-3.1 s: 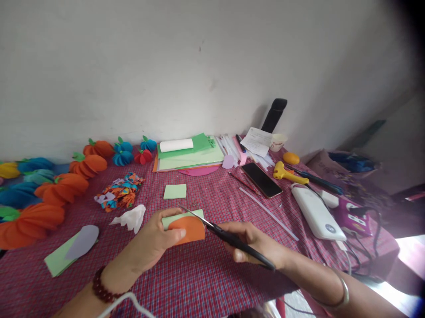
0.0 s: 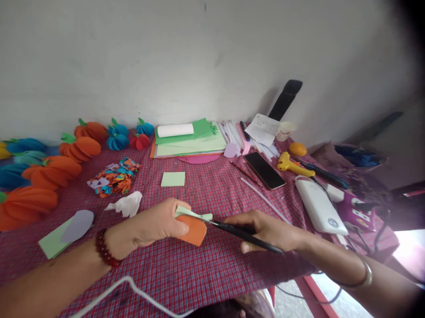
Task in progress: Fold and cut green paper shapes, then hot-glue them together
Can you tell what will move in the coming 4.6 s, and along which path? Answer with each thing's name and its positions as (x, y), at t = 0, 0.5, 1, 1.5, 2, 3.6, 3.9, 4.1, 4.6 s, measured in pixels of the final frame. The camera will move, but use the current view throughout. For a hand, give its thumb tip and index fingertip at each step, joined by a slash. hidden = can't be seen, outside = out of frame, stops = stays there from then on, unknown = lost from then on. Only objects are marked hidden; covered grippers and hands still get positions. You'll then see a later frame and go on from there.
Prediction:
black-handled scissors: (226, 227) (224, 225) (219, 216) (213, 202) (239, 193) (218, 200) (217, 199) (218, 198) (202, 191)
orange paper template: (192, 231) (191, 228) (158, 214) (166, 210) (193, 204) (169, 202) (167, 204) (161, 201) (150, 195)
light green folded paper, rounded cut: (192, 216) (192, 214) (165, 206) (176, 203) (197, 191) (176, 194) (175, 195) (170, 194) (157, 187)
left hand: (187, 231)/(192, 218) (185, 230)/(189, 224) (160, 217)/(165, 207) (169, 210)/(164, 205) (197, 206)/(203, 196) (174, 202)/(169, 206) (172, 203)/(169, 203) (167, 198)/(164, 198) (152, 191)/(147, 190)
right hand: (242, 257)/(220, 235) (239, 253)/(219, 226) (242, 235)/(220, 210) (231, 214)/(219, 195) (194, 214)/(193, 209) (236, 213)/(228, 203) (233, 209)/(220, 198) (236, 207)/(221, 196) (220, 217)/(202, 210)

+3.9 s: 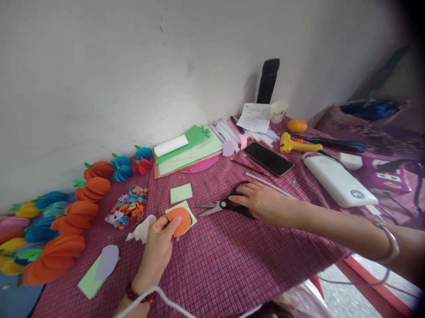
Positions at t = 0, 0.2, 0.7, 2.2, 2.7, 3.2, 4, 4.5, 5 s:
black-handled scissors: (225, 204) (226, 203) (203, 204) (185, 217) stops
orange paper template: (179, 221) (173, 220) (161, 217) (180, 231) stops
light green folded paper, rounded cut: (185, 210) (179, 211) (165, 207) (177, 213) stops
left hand: (183, 219)/(181, 220) (177, 216)/(175, 216) (162, 213)/(158, 213) (182, 222)/(182, 221) (181, 224)/(179, 222) (180, 223)/(179, 220) (180, 221)/(182, 220) (181, 220)/(182, 218) (179, 222)/(179, 218)
right hand: (245, 208)/(229, 200) (248, 205)/(230, 198) (227, 224)/(212, 220) (212, 245)/(195, 229) stops

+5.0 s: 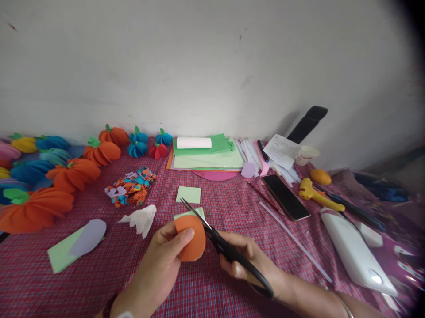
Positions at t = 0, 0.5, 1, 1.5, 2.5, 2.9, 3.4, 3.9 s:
black-handled scissors: (214, 234) (216, 235) (217, 237) (217, 238) (219, 243) stops
orange paper template: (191, 238) (190, 240) (193, 245) (192, 246) (190, 252) (191, 255) (190, 256) (188, 256)
light green folded paper, rounded cut: (192, 215) (192, 217) (196, 223) (195, 224) (195, 229) (197, 233) stops
left hand: (194, 230)/(195, 224) (195, 231)/(195, 226) (201, 238)/(200, 237) (200, 239)/(201, 239) (197, 247)/(197, 248) (199, 251)/(198, 256) (198, 253)/(197, 258) (196, 255)/(197, 258)
right hand: (234, 275)/(209, 244) (234, 275)/(211, 243) (239, 277)/(211, 242) (236, 278)/(210, 241) (244, 277)/(215, 247) (238, 279)/(215, 248) stops

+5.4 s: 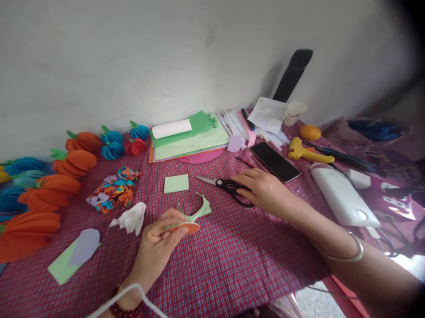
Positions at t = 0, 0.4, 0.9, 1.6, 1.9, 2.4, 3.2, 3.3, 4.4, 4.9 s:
orange paper template: (185, 227) (187, 246) (192, 242) (195, 227) (196, 227) (192, 226) (194, 221) (194, 221) (191, 226) (199, 231)
light green folded paper, rounded cut: (178, 226) (184, 244) (180, 247) (185, 245) (186, 245) (189, 244) hidden hidden hidden (181, 226)
left hand: (187, 228)/(191, 228) (191, 244)/(197, 241) (180, 251)/(189, 233) (188, 239)/(185, 211) (190, 242)/(186, 210) (195, 240)/(192, 214) (192, 233)/(197, 221) (192, 234)/(198, 222) (193, 234)/(195, 224) (188, 229)/(186, 234)
right hand: (237, 192)/(228, 184) (199, 250)/(197, 243) (198, 255)/(191, 247) (199, 229)/(194, 229) (202, 231)/(194, 230) (194, 230)/(193, 230) (197, 225)/(195, 223) (197, 225)/(195, 223) (195, 230)/(195, 227) (190, 253)/(187, 224)

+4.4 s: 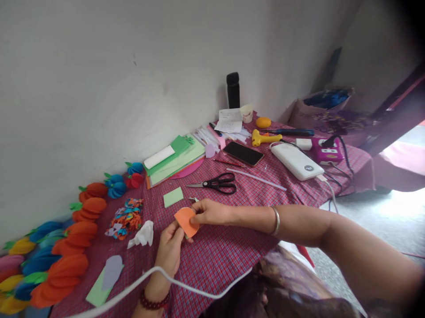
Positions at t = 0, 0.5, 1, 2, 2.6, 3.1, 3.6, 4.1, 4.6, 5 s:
orange paper template: (187, 221) (190, 219) (196, 207) (202, 188) (202, 179) (202, 181) (201, 193) (193, 193) (214, 161) (217, 161)
light green folded paper, rounded cut: hidden (181, 223) (183, 222) (199, 238) stops
light green folded paper rectangle: (173, 197) (173, 197) (173, 197) (174, 197) (172, 197) (175, 189) (187, 189) (185, 192) (198, 195) (221, 201)
left hand: (190, 225)/(191, 219) (185, 223)/(185, 228) (184, 223)/(188, 225) (173, 197)/(176, 193) (178, 191)/(178, 190) (181, 185)/(177, 178) (192, 191)/(191, 191) (189, 195)/(188, 192) (195, 200)/(195, 200) (216, 203)/(221, 201)
right hand: (191, 223)/(191, 221) (186, 234)/(181, 216) (192, 208)/(188, 196) (203, 188)/(196, 183) (204, 181)/(198, 176) (198, 179)/(202, 180) (201, 192)/(202, 192) (198, 196)/(196, 199) (213, 158)/(217, 160) (217, 158)/(219, 160)

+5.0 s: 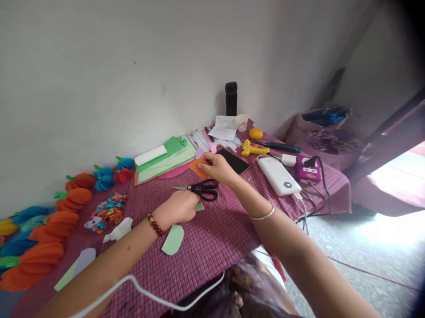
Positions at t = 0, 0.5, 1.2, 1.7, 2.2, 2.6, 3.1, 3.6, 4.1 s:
orange paper template: (199, 168) (195, 176) (187, 208) (186, 206) (184, 207) (185, 206) (189, 204) stops
light green folded paper rectangle: (199, 207) (192, 206) (178, 204) (178, 204) (178, 205) (181, 200) (186, 200) stops
left hand: (194, 208)/(199, 207) (185, 210)/(188, 211) (183, 205)/(181, 208) (181, 207)/(180, 210) stops
right hand: (199, 166)/(202, 167) (197, 175)/(193, 176) (185, 208)/(187, 207) (186, 205)/(187, 205) (187, 204)/(188, 205) (187, 200)/(184, 195) (197, 203)/(192, 198) (196, 204)/(197, 204) (196, 203)/(197, 205)

